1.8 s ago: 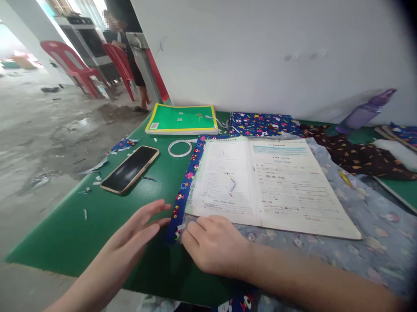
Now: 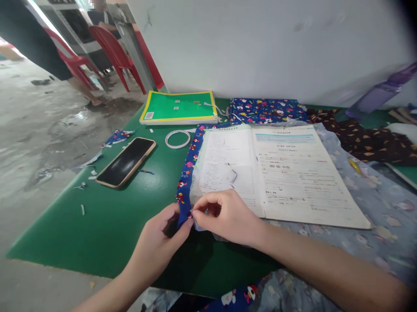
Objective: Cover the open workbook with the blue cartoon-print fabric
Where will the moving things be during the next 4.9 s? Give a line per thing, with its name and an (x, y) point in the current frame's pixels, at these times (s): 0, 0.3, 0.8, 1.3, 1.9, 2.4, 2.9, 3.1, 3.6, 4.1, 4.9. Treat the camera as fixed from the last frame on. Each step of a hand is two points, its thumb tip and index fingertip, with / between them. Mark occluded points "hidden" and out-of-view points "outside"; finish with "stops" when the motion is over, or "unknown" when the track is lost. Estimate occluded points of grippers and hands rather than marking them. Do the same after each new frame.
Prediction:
blue cartoon-print fabric: (280, 226) (281, 226) (280, 226) (252, 228) (248, 230) (246, 241) (281, 229) (287, 229) (240, 216) (243, 208) (251, 207)
small white tape backing strip: (192, 214) (192, 215) (195, 210) (178, 196) (159, 180) stops
left hand: (192, 221)/(191, 222) (193, 222)/(192, 220) (193, 223)/(187, 227) (183, 241)/(178, 238) (167, 232)/(188, 214) (167, 232)/(181, 226) (165, 231)/(179, 226) (167, 227)/(177, 221) (174, 216)/(181, 213) (179, 193)/(185, 190) (183, 184)/(181, 186)
right hand: (197, 215)/(193, 219) (197, 217)/(194, 220) (201, 212)/(200, 216) (198, 185)/(199, 187) (186, 190)/(172, 180) (190, 223)/(180, 198) (205, 250)/(203, 214) (221, 239)/(218, 220) (255, 216)/(251, 223) (251, 208)/(258, 209) (263, 202)/(265, 201)

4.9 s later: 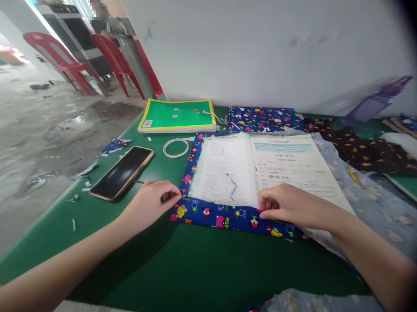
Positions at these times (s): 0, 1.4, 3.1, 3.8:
blue cartoon-print fabric: (251, 222) (250, 220) (263, 224) (256, 219)
left hand: (180, 197)/(179, 198) (178, 207)/(188, 206) (179, 215)/(187, 210) (178, 221)/(194, 218)

